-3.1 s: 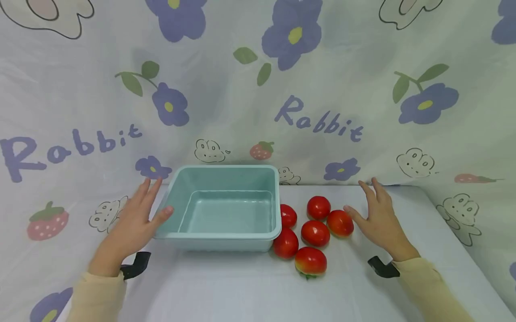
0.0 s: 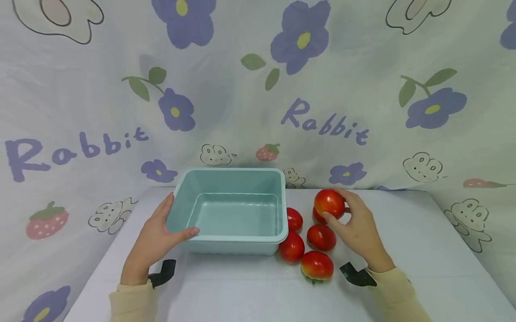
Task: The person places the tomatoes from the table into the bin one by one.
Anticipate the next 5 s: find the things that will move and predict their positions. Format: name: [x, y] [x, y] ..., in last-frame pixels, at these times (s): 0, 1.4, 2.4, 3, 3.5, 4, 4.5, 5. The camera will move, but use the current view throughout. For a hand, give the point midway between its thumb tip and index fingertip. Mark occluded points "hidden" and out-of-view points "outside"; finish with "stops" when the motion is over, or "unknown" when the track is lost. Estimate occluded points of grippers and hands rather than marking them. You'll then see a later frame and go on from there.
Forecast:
red tomato with yellow patch: [329, 204] [285, 204] [249, 229] [201, 232] stops
right hand: [321, 202] [276, 204] [252, 221] [268, 215] [298, 200] [315, 194] [318, 197] [315, 207]

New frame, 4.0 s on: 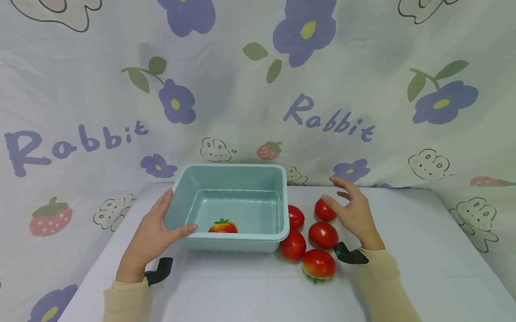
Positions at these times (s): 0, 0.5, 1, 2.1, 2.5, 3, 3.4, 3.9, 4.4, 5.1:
red tomato: [325, 209] [325, 209] [325, 209] [326, 208] [327, 205] [324, 201] [321, 199] [318, 196] [312, 193] [302, 197]
right hand: [319, 188] [321, 192] [318, 202] [317, 207] [316, 204] [314, 201] [310, 198] [308, 195] [303, 193] [294, 197]

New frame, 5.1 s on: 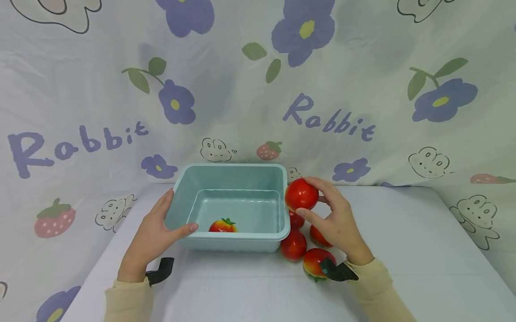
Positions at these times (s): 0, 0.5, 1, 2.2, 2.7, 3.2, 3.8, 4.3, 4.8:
red tomato: [302, 195] [289, 202] [281, 205] [270, 214] [265, 227] stops
right hand: [293, 195] [282, 203] [273, 207] [260, 219] [266, 215] [279, 202] [287, 196] [285, 201] [283, 206]

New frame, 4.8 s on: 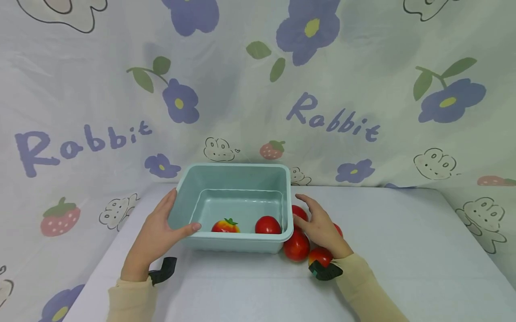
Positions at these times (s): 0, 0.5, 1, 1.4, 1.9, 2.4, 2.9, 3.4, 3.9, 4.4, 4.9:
red tomato: [299, 216] [298, 216] [297, 216] [297, 215] [296, 213] [298, 208] [302, 202] [307, 197] [308, 193] [305, 192] [291, 197]
right hand: [286, 207] [283, 211] [283, 215] [283, 215] [284, 213] [288, 206] [295, 199] [300, 194] [304, 190] [303, 190] [289, 196]

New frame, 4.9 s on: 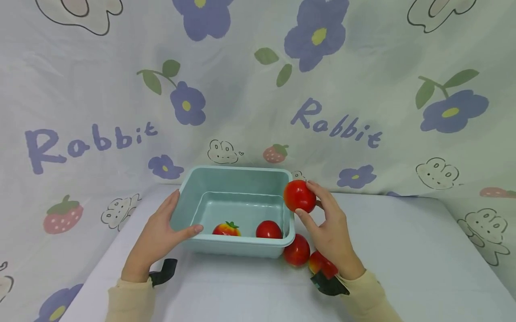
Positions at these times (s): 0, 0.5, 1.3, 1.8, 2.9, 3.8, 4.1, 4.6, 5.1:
red tomato: [299, 197] [279, 205] [266, 215] [268, 224] stops
right hand: [293, 198] [272, 209] [257, 220] [255, 222] [281, 212] [318, 225] [324, 230] [325, 237] [325, 240]

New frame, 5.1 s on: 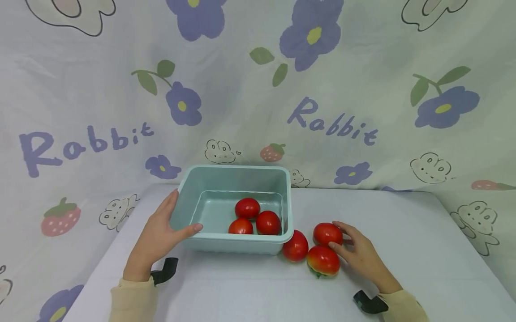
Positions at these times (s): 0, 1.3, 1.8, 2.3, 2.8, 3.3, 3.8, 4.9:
red tomato: [327, 234] [327, 222] [324, 216] [317, 207] [307, 199] [298, 191] [289, 187] [266, 195]
right hand: [323, 235] [324, 223] [320, 217] [313, 208] [303, 201] [293, 193] [284, 187] [270, 184]

